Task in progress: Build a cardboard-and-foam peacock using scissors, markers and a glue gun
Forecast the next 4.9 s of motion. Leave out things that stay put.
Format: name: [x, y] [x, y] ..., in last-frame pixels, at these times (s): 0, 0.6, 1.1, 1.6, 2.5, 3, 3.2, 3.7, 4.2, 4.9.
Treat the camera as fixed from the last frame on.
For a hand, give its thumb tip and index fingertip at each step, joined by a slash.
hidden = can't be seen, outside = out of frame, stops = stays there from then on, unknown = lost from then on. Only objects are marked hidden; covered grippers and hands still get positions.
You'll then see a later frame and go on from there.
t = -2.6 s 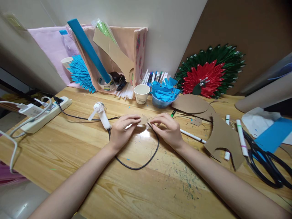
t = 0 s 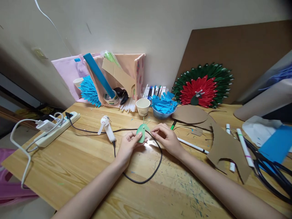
green cardboard peacock body: [141, 133] [149, 132] [148, 137] [149, 138] [155, 133] [155, 133] [153, 135] [150, 139] [170, 138] [171, 152]
left hand: [144, 133]/[143, 137] [139, 132]/[138, 131] [147, 137]/[149, 147] [149, 140]/[151, 149] [143, 137]/[145, 148] [145, 138]/[147, 147] [148, 140]/[150, 146] [148, 139]/[147, 146] [149, 142]/[146, 152] [140, 135]/[142, 143]
right hand: [152, 133]/[152, 134] [156, 128]/[158, 132] [154, 132]/[157, 135] [153, 133]/[155, 135] [159, 126]/[162, 131] [160, 127]/[163, 132] [159, 129]/[161, 134] [155, 133]/[159, 138] [172, 133]/[174, 138] [162, 112]/[158, 114]

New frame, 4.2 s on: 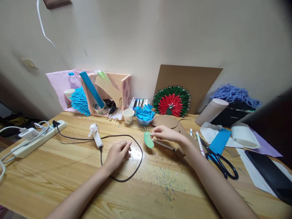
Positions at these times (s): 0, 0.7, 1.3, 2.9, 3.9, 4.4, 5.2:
green cardboard peacock body: [148, 140] [150, 152] [150, 152] [150, 152] [150, 152] [150, 152] [148, 148]
white paper cup: [128, 116] [128, 116] [128, 133] [129, 140] [127, 123] stops
left hand: [131, 143]/[130, 153] [124, 138]/[126, 146] [124, 141]/[116, 126] [131, 147]/[130, 138] [129, 132]/[122, 124] [129, 137]/[131, 132] [142, 146]/[141, 149]
right hand: [149, 135]/[151, 140] [142, 119]/[140, 121] [128, 139]/[132, 142] unknown

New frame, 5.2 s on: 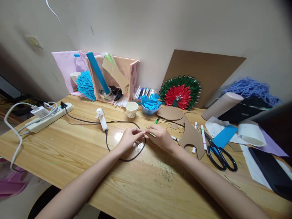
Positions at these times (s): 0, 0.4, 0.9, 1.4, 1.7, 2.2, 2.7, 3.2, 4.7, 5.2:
green cardboard peacock body: [151, 135] [152, 137] [153, 134] [158, 134] [145, 131] [91, 141] [92, 135] [86, 137] [85, 133] [81, 133]
white hot glue gun: [102, 119] [102, 119] [102, 119] [102, 119] [102, 119] [102, 119] [112, 117] [129, 124] [122, 132] [131, 126]
left hand: [146, 132]/[145, 135] [146, 131]/[144, 134] [141, 123]/[141, 125] [138, 130]/[138, 131] [150, 137]/[151, 143] [97, 143]/[104, 144] [94, 135]/[99, 141] [87, 135]/[92, 137] [87, 135]/[90, 136] [84, 134]/[86, 135]
right hand: [146, 133]/[145, 134] [151, 136]/[152, 136] [156, 141]/[156, 136] [161, 139]/[163, 137] [150, 138]/[152, 137] [111, 128]/[113, 124] [108, 127]/[107, 125] [125, 134]/[124, 133] [119, 143]/[121, 148] [127, 136]/[124, 136]

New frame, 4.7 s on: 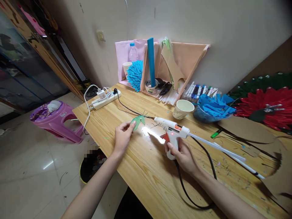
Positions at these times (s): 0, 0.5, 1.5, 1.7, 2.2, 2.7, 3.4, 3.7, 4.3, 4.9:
white hot glue gun: [172, 132] [189, 128] [173, 131] [172, 132] [174, 132] [192, 126] [200, 128] [198, 129] [201, 130] [205, 129]
left hand: [136, 122]/[136, 124] [133, 121]/[132, 122] [138, 124]/[138, 125] [138, 124]/[137, 125] [133, 121]/[132, 122] [143, 124]/[139, 118] [169, 117]/[166, 117] [164, 115]/[173, 115] [170, 113]/[172, 118] [163, 105]/[165, 110]
right hand: [167, 142]/[167, 148] [181, 138]/[175, 137] [171, 142]/[161, 143] [170, 143]/[162, 145] [171, 143]/[164, 145] [185, 138]/[174, 131] [188, 140]/[179, 131] [188, 144]/[178, 136] [191, 143]/[180, 137] [195, 141]/[183, 133]

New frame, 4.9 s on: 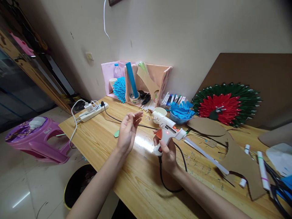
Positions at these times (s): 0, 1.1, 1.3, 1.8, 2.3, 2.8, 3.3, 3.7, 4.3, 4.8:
white hot glue gun: [166, 129] [191, 112] [196, 109] [189, 111] [193, 111] [194, 110] [197, 110] [198, 110] [200, 110] [206, 107]
left hand: [134, 114]/[136, 118] [153, 142]/[151, 138] [157, 138]/[152, 135] [180, 140]/[177, 140] [164, 125]/[164, 126] [178, 137]/[175, 134] [173, 133]/[172, 138] [155, 120]/[155, 125] [163, 134]/[160, 134] [157, 133]/[154, 125]
right hand: [160, 139]/[154, 134] [188, 118]/[177, 116] [193, 116]/[181, 111] [186, 119]/[174, 116] [189, 117]/[178, 115] [190, 118]/[179, 115] [190, 121]/[181, 118] [191, 119]/[181, 116] [194, 118]/[183, 114] [201, 116]/[188, 112]

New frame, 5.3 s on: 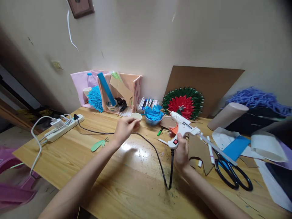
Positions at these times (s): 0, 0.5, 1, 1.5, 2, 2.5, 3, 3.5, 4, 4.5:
green cardboard peacock body: [98, 145] [98, 145] [98, 145] [98, 145] [98, 145] [98, 146] [98, 146] [97, 146] [102, 146] [132, 136]
white hot glue gun: [182, 128] [186, 135] [183, 135] [182, 135] [182, 134] [181, 135] [181, 136] [150, 141] [154, 141] [164, 143]
left hand: [141, 121]/[141, 124] [157, 109]/[156, 109] [155, 109]/[153, 106] [155, 111]/[156, 106] [156, 109]/[155, 105] [155, 104]/[155, 104] [150, 104]/[148, 106] [102, 146]/[99, 144] [110, 145]/[107, 142] [138, 135]/[136, 140]
right hand: [178, 132]/[171, 132] [182, 140]/[174, 140] [179, 141]/[172, 141] [178, 142]/[171, 142] [178, 142]/[172, 141] [177, 143]/[171, 143] [177, 144]/[171, 143] [149, 148]/[142, 155] [152, 148]/[148, 155] [161, 149]/[156, 156]

